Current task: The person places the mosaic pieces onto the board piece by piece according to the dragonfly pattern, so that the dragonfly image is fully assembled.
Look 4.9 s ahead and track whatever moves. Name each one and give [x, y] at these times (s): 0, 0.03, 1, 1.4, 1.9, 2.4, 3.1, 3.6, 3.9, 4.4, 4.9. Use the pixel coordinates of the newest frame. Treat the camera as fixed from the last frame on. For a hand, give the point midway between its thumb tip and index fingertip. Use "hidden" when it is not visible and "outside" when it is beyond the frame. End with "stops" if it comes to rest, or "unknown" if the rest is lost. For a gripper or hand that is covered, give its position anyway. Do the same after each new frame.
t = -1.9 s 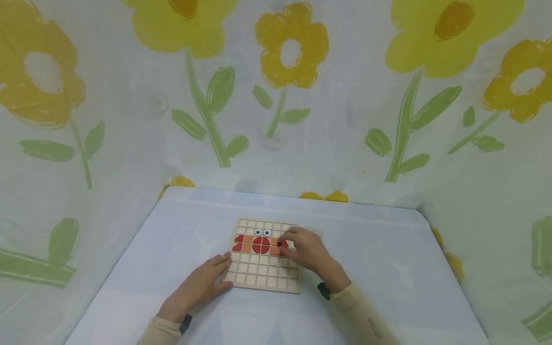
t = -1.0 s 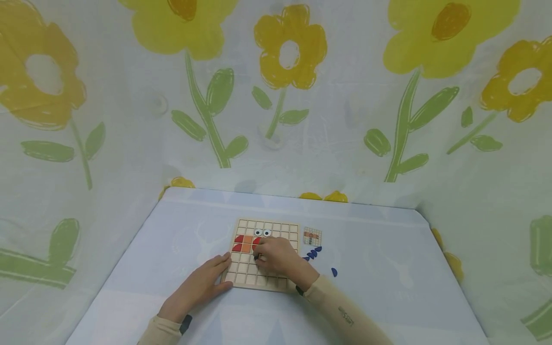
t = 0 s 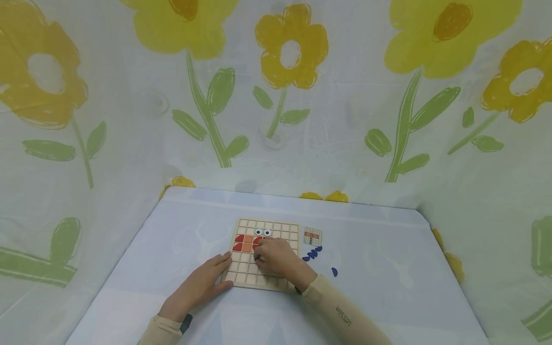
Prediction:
blue half-circle mosaic piece: [335, 271] [335, 271] [335, 271] [335, 271] [335, 271] [335, 272] [336, 271] [331, 266] [321, 262] [300, 249] [279, 248]
right hand: [252, 263] [253, 263] [271, 252] [304, 249] [335, 266] [334, 276] [334, 277] [328, 270] [319, 265] [297, 253] [274, 251]

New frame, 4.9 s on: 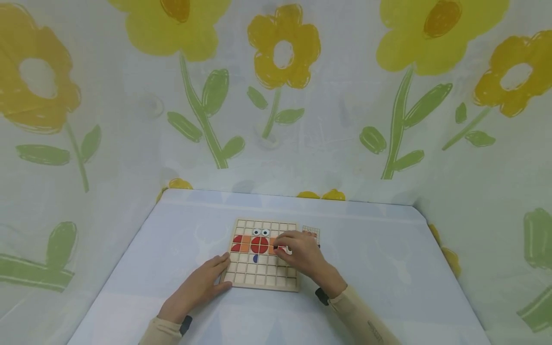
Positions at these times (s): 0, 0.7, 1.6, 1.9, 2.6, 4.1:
blue half-circle mosaic piece: [276, 247] [261, 257] stops
right hand: [271, 250] [258, 262] [256, 262] [256, 261] [302, 252] [318, 259]

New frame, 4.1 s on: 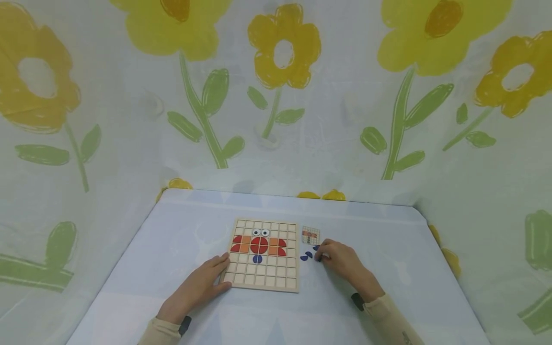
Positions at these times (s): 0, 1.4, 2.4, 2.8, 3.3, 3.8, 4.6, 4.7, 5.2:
blue half-circle mosaic piece: [317, 256] [318, 254] [271, 246] [257, 255] [253, 267] stops
right hand: [318, 260] [315, 258] [268, 249] [252, 258] [247, 272] stops

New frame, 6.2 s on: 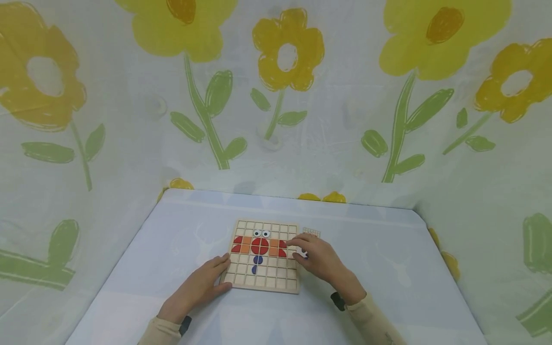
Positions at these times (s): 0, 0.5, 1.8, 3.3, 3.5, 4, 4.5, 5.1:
blue half-circle mosaic piece: [310, 255] [310, 255] [315, 258] [298, 257] [290, 257] [274, 260] [261, 267] [259, 269]
right hand: [288, 252] [302, 258] [312, 266] [295, 260] [288, 261] [271, 263] [256, 273] [256, 274]

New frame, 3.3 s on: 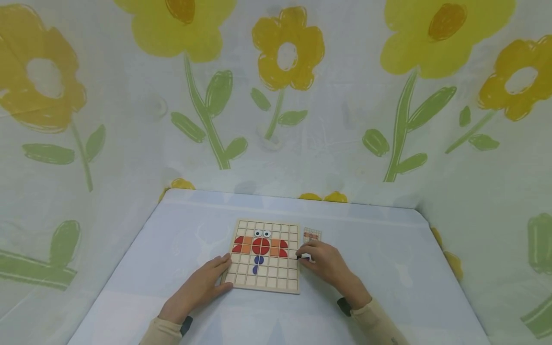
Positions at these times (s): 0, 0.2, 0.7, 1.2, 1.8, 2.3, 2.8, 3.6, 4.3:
blue half-circle mosaic piece: [298, 257] [291, 257] [275, 260] [262, 268] stops
right hand: [296, 260] [288, 262] [271, 264] [257, 273] [256, 274] [255, 273] [254, 275] [298, 258] [304, 265]

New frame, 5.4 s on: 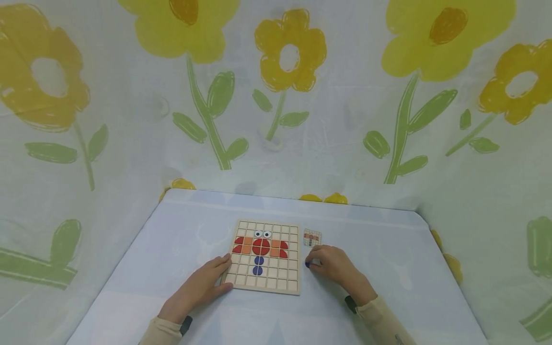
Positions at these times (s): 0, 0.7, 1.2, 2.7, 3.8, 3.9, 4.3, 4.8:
blue half-circle mosaic piece: [308, 264] [309, 262] [293, 258] [254, 279] stops
right hand: [307, 268] [305, 266] [291, 262] [248, 284] [248, 285] [249, 286] [258, 280] [287, 262]

